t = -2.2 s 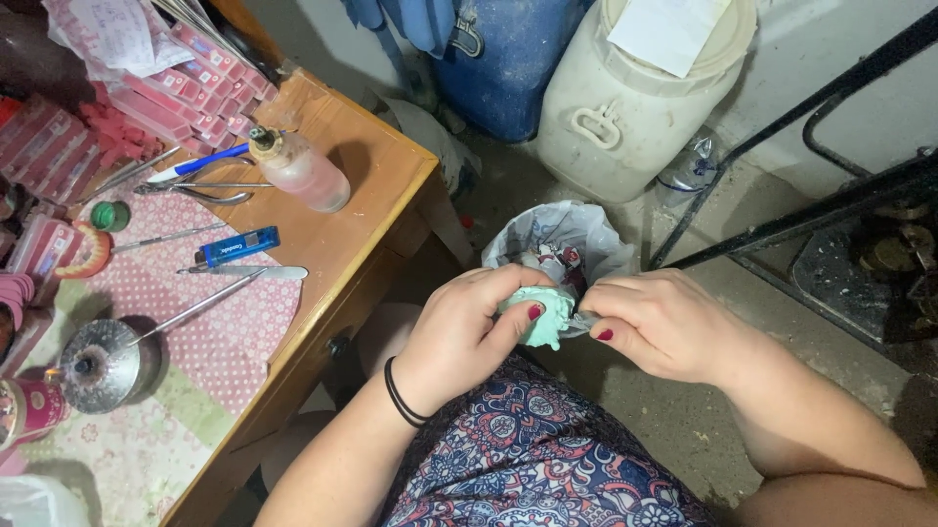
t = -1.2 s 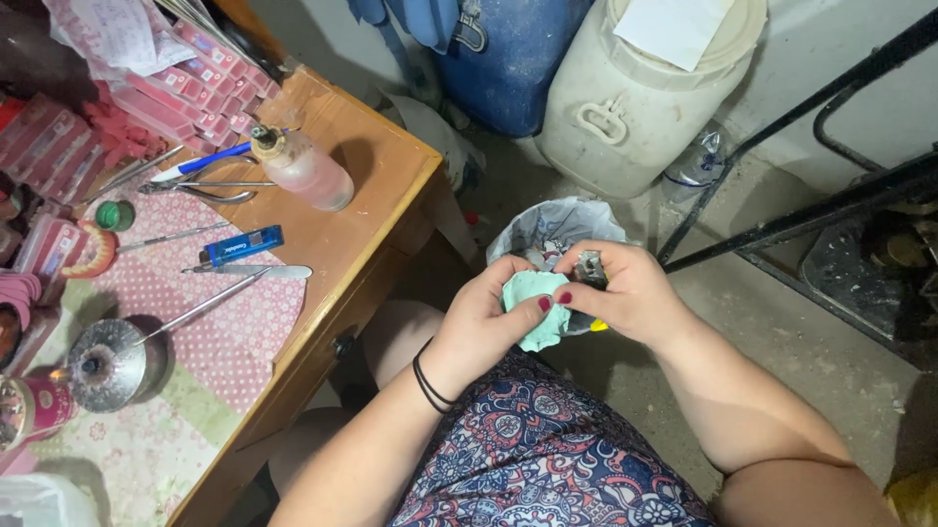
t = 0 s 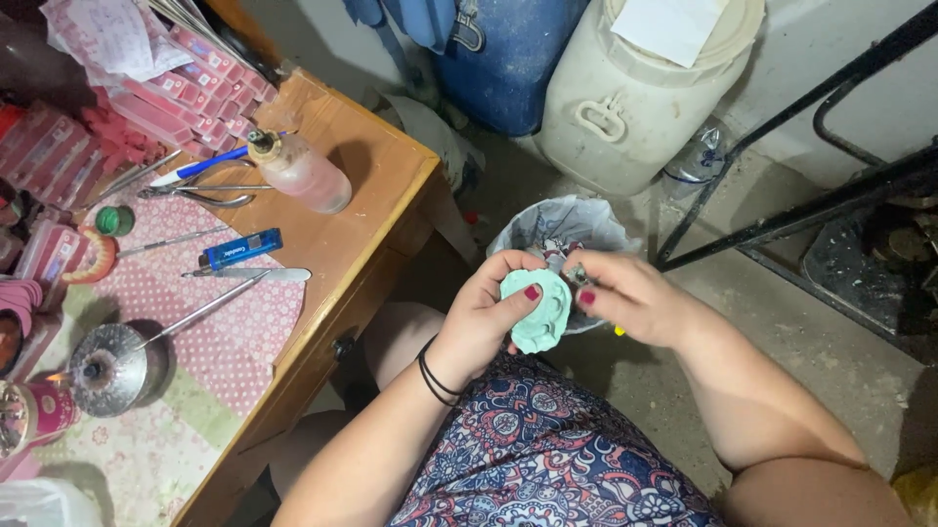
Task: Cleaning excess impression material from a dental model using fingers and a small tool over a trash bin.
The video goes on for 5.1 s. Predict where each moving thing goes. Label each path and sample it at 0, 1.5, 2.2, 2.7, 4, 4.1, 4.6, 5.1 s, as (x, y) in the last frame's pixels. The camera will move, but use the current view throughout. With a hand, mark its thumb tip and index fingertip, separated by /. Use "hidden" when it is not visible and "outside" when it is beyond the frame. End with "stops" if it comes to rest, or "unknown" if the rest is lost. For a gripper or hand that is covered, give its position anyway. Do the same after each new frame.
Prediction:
mint-green dental model: (536, 309) (527, 308) (529, 304) (517, 299) (530, 282) (527, 282) (515, 290) (516, 295)
yellow-handled utility knife: (589, 287) (554, 289) (558, 284) (536, 262) (592, 253) (585, 259) (585, 284) (556, 303)
left hand: (540, 288)/(543, 268) (519, 289)/(527, 276) (525, 287)/(525, 261) (509, 283)/(519, 261) (515, 284)/(526, 269) (517, 284)/(522, 270) (518, 292)/(506, 276) (515, 297)/(508, 281)
right hand: (572, 289)/(546, 278) (548, 347)/(547, 301) (553, 364)/(547, 276) (538, 341)/(528, 288) (605, 273)/(612, 269) (606, 267)/(589, 256) (577, 284)/(564, 281) (565, 302)/(563, 313)

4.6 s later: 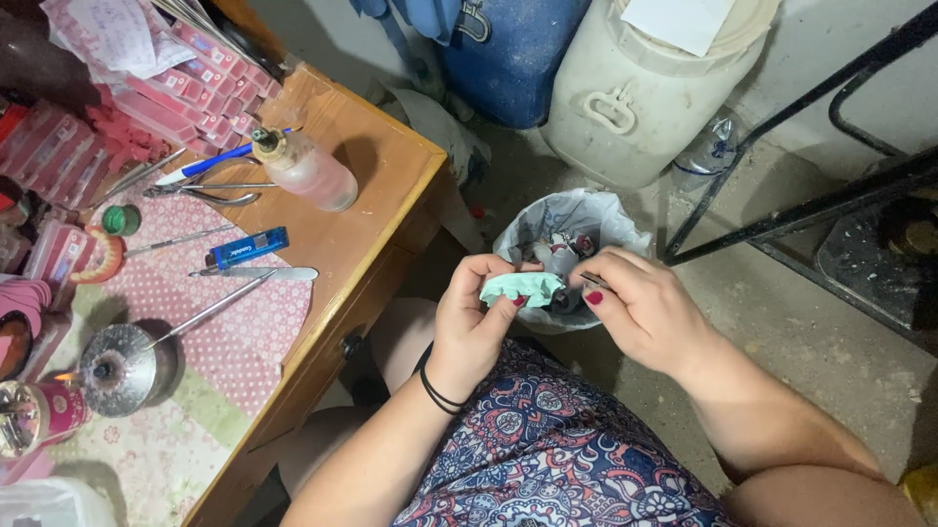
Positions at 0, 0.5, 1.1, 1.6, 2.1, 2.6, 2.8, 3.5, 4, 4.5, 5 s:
mint-green dental model: (522, 288) (523, 294) (520, 300) (526, 304) (510, 293) (522, 305) (521, 307) (525, 300) (525, 294) (528, 299) (530, 311)
yellow-handled utility knife: (594, 283) (564, 301) (560, 304) (554, 299) (579, 284) (559, 289) (552, 287) (559, 294) (566, 276) (592, 248) (566, 282)
left hand: (526, 291)/(513, 274) (523, 295)/(515, 279) (512, 301)/(508, 282) (513, 314)/(521, 297) (508, 282)/(506, 258) (526, 297)/(527, 271) (519, 297)/(520, 273) (524, 293)/(520, 268) (519, 285)/(516, 267) (529, 290)/(526, 260) (534, 297)/(537, 272)
right hand: (586, 282)/(572, 278) (574, 301)/(571, 311) (571, 300)/(569, 309) (566, 298)/(560, 305) (573, 266)/(555, 275) (546, 325)/(546, 288) (549, 316)/(547, 300) (553, 307)/(559, 308) (575, 281)/(566, 295) (589, 265)/(604, 251) (554, 316)/(541, 279)

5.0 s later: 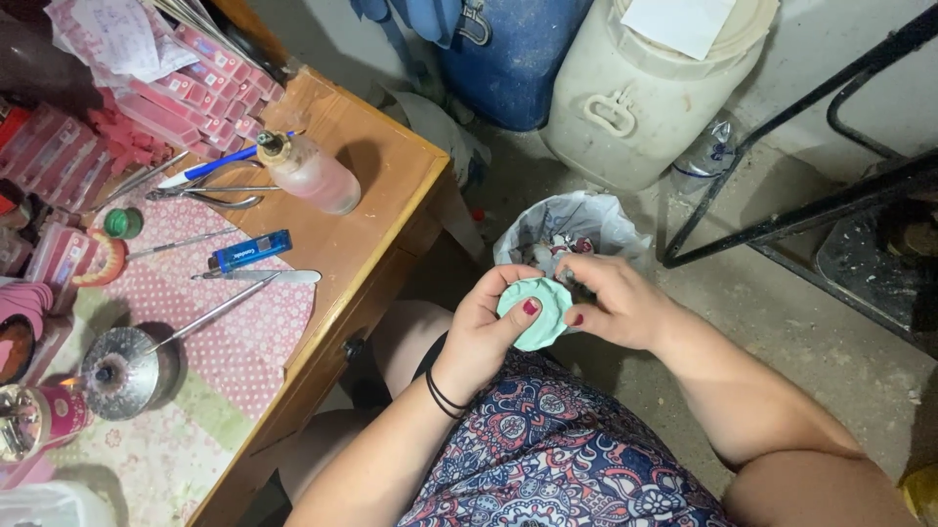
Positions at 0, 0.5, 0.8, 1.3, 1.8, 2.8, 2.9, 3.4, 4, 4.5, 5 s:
mint-green dental model: (533, 312) (531, 312) (533, 313) (532, 314) (524, 302) (531, 316) (531, 316) (514, 300) (522, 329) (511, 311) (520, 316)
yellow-handled utility knife: (569, 283) (562, 285) (560, 286) (562, 285) (571, 255) (562, 290) (559, 289) (546, 278) (557, 299) (540, 292) (555, 294)
left hand: (537, 298)/(540, 273) (532, 301)/(535, 276) (532, 304)/(533, 279) (532, 302)/(530, 278) (523, 287)/(520, 266) (531, 300)/(538, 278) (530, 301)/(536, 278) (505, 285)/(509, 264) (529, 317)/(532, 292) (512, 295)/(517, 280) (525, 308)/(526, 269)
right hand: (557, 317)/(544, 280) (556, 309)/(551, 292) (562, 299)/(561, 303) (562, 295)/(562, 308) (568, 268)/(584, 265) (554, 354)/(550, 283) (552, 347)/(548, 286) (536, 306)/(554, 305) (569, 357)/(539, 291) (537, 320)/(555, 309) (544, 374)/(547, 280)

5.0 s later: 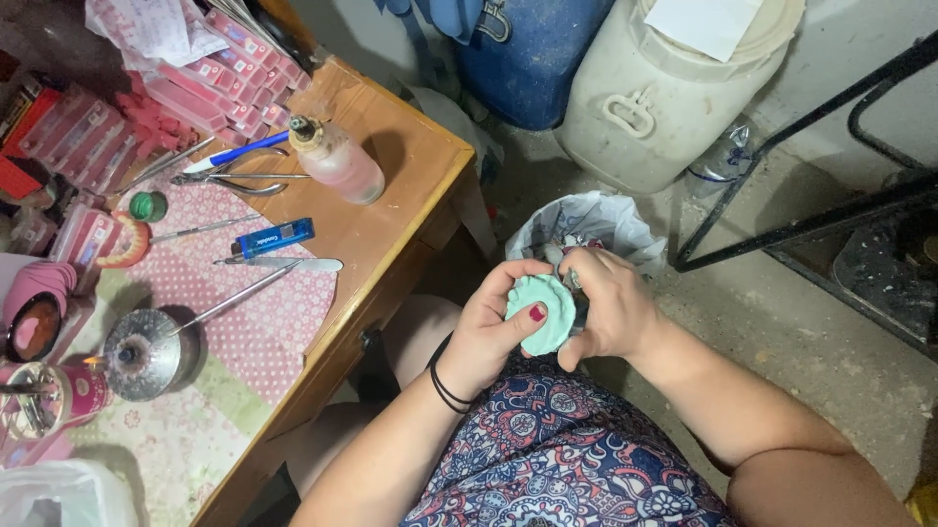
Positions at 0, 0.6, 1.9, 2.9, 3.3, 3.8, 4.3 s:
mint-green dental model: (539, 313) (530, 300) (530, 297) (529, 282) (547, 299) (547, 304) (544, 294)
yellow-handled utility knife: (575, 293) (559, 277) (551, 271) (566, 266) (579, 273) stops
left hand: (545, 305)/(547, 266) (530, 288)/(535, 258) (533, 286)/(530, 258) (552, 303)/(519, 254) (559, 336)/(543, 263) (558, 339)/(545, 276) (570, 329)/(536, 264)
right hand: (562, 373)/(565, 278) (559, 352)/(556, 282) (550, 345)/(550, 294) (567, 298)/(561, 275) (588, 318)/(569, 280) (570, 292)/(582, 286) (573, 284)/(588, 288)

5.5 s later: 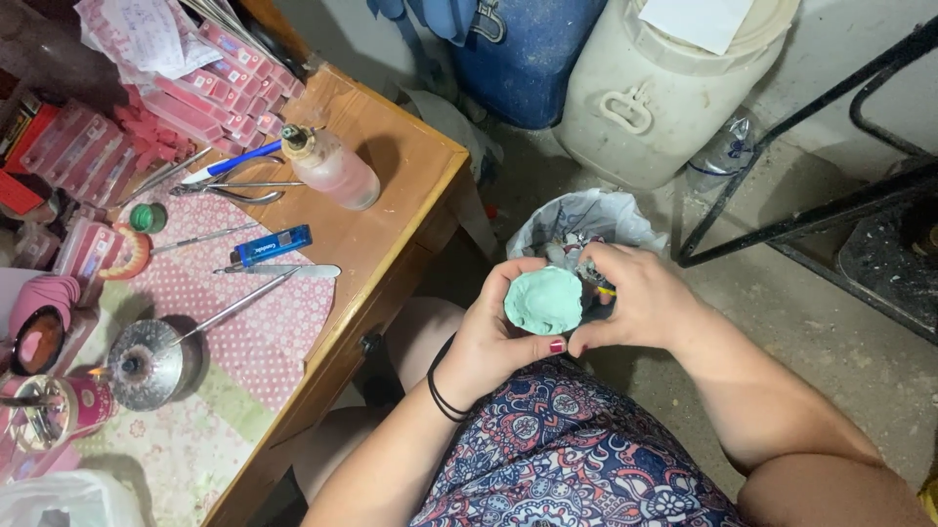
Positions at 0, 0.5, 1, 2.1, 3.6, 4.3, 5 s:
mint-green dental model: (544, 300) (547, 307) (540, 292) (542, 296) (525, 283) (535, 296) (527, 287)
yellow-handled utility knife: (599, 285) (590, 284) (568, 276) (574, 270) (559, 283) (562, 283) (565, 294)
left hand: (564, 341)/(539, 262) (567, 354)/(544, 266) (561, 326)/(529, 264) (565, 340)/(538, 264) (553, 311)/(512, 256) (556, 333)/(527, 266) (558, 319)/(513, 257)
right hand: (563, 352)/(581, 275) (570, 362)/(574, 275) (566, 316)/(567, 286) (571, 350)/(570, 268) (558, 287)/(561, 315) (557, 326)/(571, 312) (553, 315)/(563, 305)

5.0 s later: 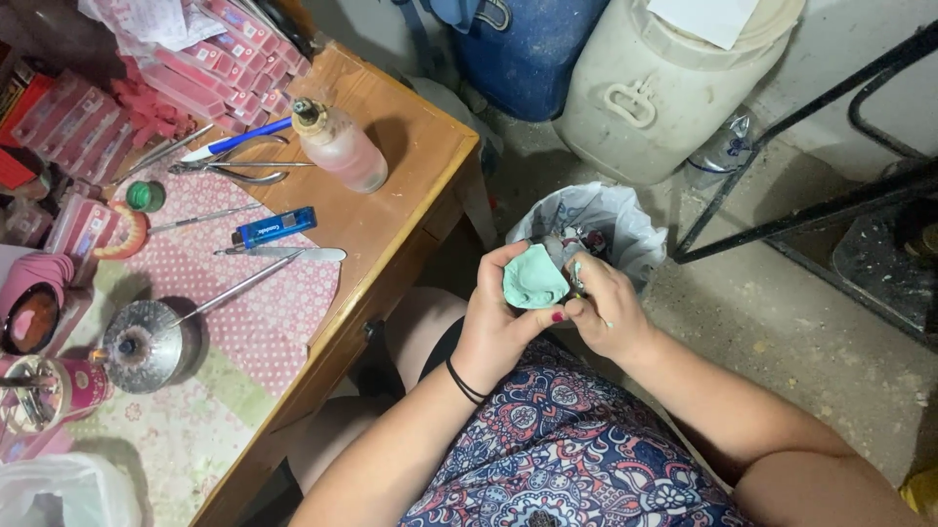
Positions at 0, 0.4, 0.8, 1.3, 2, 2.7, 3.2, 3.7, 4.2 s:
mint-green dental model: (535, 278) (538, 284) (533, 281) (549, 303) (538, 286) (543, 294) (538, 275) (434, 340) (301, 424)
yellow-handled utility knife: (573, 285) (567, 276) (568, 280) (587, 279) (570, 292) (566, 259) (568, 280) (613, 297) (508, 287)
left hand: (566, 311)/(521, 247) (567, 318)/(523, 251) (563, 309)/(512, 251) (570, 348)/(555, 267) (559, 325)/(539, 260) (564, 333)/(543, 263) (566, 300)/(527, 250) (507, 303)/(522, 246) (323, 443)/(278, 408)
right hand: (562, 305)/(569, 297) (570, 306)/(574, 308) (565, 284)/(570, 313) (576, 358)/(577, 270) (564, 318)/(577, 298) (576, 338)/(565, 285) (569, 281)/(566, 310) (620, 321)/(613, 298) (521, 308)/(503, 267)

